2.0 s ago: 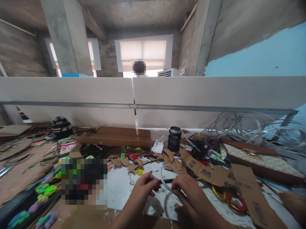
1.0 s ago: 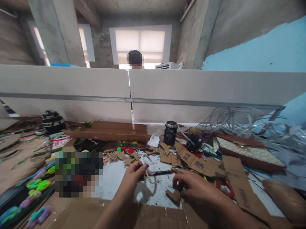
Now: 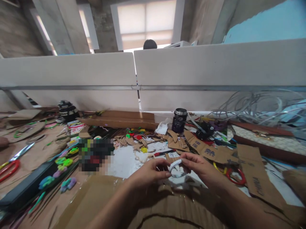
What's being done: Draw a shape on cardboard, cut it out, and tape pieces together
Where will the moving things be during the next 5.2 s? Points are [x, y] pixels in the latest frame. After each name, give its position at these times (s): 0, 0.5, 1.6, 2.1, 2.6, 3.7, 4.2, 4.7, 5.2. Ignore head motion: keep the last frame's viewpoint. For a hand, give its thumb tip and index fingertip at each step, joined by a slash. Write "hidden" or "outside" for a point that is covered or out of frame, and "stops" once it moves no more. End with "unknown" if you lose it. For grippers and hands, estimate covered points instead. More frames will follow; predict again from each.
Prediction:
thin white tape roll: [178, 172] [187, 159] [182, 156] [179, 158] [176, 156] [176, 158] [179, 164] [182, 165] [184, 166]
curved cardboard strip: hidden [178, 211] [183, 174] [180, 175] [180, 177] [178, 178] [182, 180] [182, 179] [178, 168]
left hand: [174, 175]/[172, 170] [151, 194]/[146, 197] [169, 156]/[163, 156] [173, 162]/[165, 161] [173, 162]/[167, 161] [175, 164]/[167, 163] [179, 169]/[169, 166] [173, 166]/[168, 163] [155, 147]/[150, 147]
right hand: [181, 159]/[180, 164] [188, 154]/[188, 159] [182, 155]/[181, 159] [181, 159]/[179, 164] [179, 163]/[177, 168] [178, 164]/[173, 163] [175, 162]/[176, 166] [178, 161]/[177, 164] [189, 154]/[188, 156]

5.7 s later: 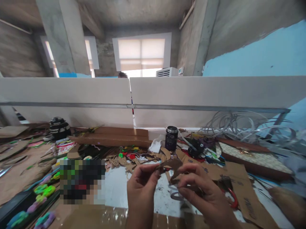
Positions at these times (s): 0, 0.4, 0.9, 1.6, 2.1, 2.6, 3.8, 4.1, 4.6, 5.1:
thin white tape roll: [178, 193] [181, 176] [174, 168] [173, 166] [174, 167] stops
curved cardboard strip: [176, 169] [185, 166] [176, 165] [175, 163] [176, 163] stops
left hand: [160, 169]/[157, 169] [174, 161]/[168, 160] [172, 149]/[168, 151] [171, 149]/[168, 147] [173, 148]/[169, 146] [169, 147]/[169, 146] [171, 148]/[169, 149] stops
right hand: [179, 186]/[180, 192] [180, 163]/[181, 172] [174, 153]/[174, 159] [174, 149]/[172, 155] [174, 149]/[172, 154] [174, 148]/[173, 153] stops

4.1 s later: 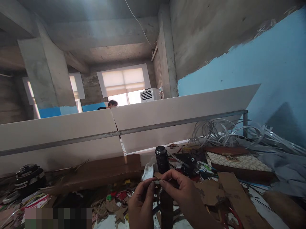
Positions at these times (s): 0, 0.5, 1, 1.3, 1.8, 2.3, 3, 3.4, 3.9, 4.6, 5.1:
thin white tape roll: [165, 204] [166, 204] [166, 204] [165, 204] [165, 204] [165, 204] [164, 205] [161, 201] [160, 198] [164, 200] [165, 200]
right hand: [159, 179]/[160, 185] [161, 179]/[162, 185] [161, 181]/[162, 185] [160, 181]/[163, 186] [160, 180]/[162, 185] [160, 181]/[165, 182] [160, 183]/[161, 183] [161, 186]/[160, 179] [160, 180]/[161, 186] [163, 178]/[166, 185] [163, 178]/[167, 185]

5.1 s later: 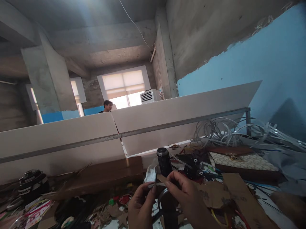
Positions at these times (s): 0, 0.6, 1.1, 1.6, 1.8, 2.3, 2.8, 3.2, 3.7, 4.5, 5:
thin white tape roll: [167, 204] [167, 204] [168, 204] [168, 204] [168, 204] [170, 206] [173, 226] [177, 227] outside outside outside
curved cardboard strip: [169, 200] [168, 200] [168, 200] [168, 200] [168, 200] [167, 202] [154, 206] [162, 211] [165, 224] outside outside
left hand: [158, 185]/[156, 186] [157, 185]/[157, 185] [157, 185]/[156, 186] [157, 185]/[156, 186] [157, 185]/[156, 186] [156, 185]/[154, 186] [135, 177]/[133, 179] [144, 187]/[151, 190] [166, 223]/[168, 222] outside/[172, 221] outside/[171, 221]
right hand: [165, 181]/[169, 188] [165, 180]/[169, 187] [165, 180]/[169, 187] [165, 180]/[169, 187] [165, 180]/[168, 187] [163, 180]/[168, 186] [159, 209]/[167, 213] [163, 196]/[168, 201] [180, 208]/[186, 217] [175, 225]/outside [175, 224]/outside

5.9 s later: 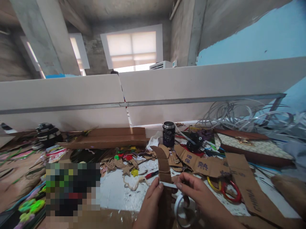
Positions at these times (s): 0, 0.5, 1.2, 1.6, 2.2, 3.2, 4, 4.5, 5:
thin white tape roll: [186, 210] [186, 210] [186, 211] [186, 211] [189, 211] hidden [191, 215] [178, 204] [160, 180]
curved cardboard strip: [165, 184] [165, 184] [166, 183] [166, 184] [166, 183] [172, 185] [165, 180] [158, 184] [150, 179]
scissors with red and yellow handles: [225, 190] [225, 190] [225, 190] [225, 190] [225, 190] [225, 190] [225, 190] [232, 186] [239, 182]
cardboard scrap with printed Chinese characters: [202, 165] [202, 165] [202, 165] [202, 165] [202, 165] [202, 165] [202, 165] [202, 165] [191, 160]
left hand: [166, 182]/[169, 178] [165, 179]/[167, 178] [166, 179]/[168, 179] [165, 179]/[167, 182] [165, 179]/[166, 180] [173, 187]/[172, 190] [170, 184]/[170, 182] [159, 174]/[160, 175] [147, 165]/[148, 167]
right hand: [173, 181]/[178, 188] [173, 180]/[178, 188] [173, 181]/[179, 187] [173, 182]/[177, 186] [174, 181]/[172, 183] [173, 188]/[169, 186] [179, 175]/[184, 189] unknown

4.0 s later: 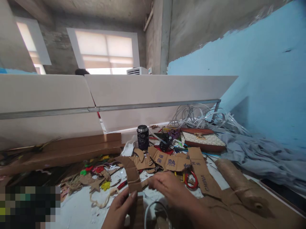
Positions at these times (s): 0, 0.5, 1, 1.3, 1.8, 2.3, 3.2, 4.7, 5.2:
thin white tape roll: [158, 218] [136, 220] [118, 198] [116, 198] [111, 202] [117, 199] [120, 198] [130, 204] [130, 204]
curved cardboard strip: [135, 189] [128, 194] [121, 191] [121, 191] [126, 193] [129, 193] [131, 194] [130, 195] [132, 198]
scissors with red and yellow handles: [189, 179] [193, 176] [196, 173] [197, 182] [160, 192] [154, 204] [151, 206] [159, 200] hidden
cardboard scrap with printed Chinese characters: [170, 161] [170, 161] [161, 161] [152, 165] [136, 182] stops
left hand: [138, 191]/[141, 190] [129, 184]/[132, 184] [117, 177]/[120, 178] [117, 178]/[121, 179] [122, 180]/[125, 180] [126, 182]/[127, 180] [128, 185]/[130, 184] stops

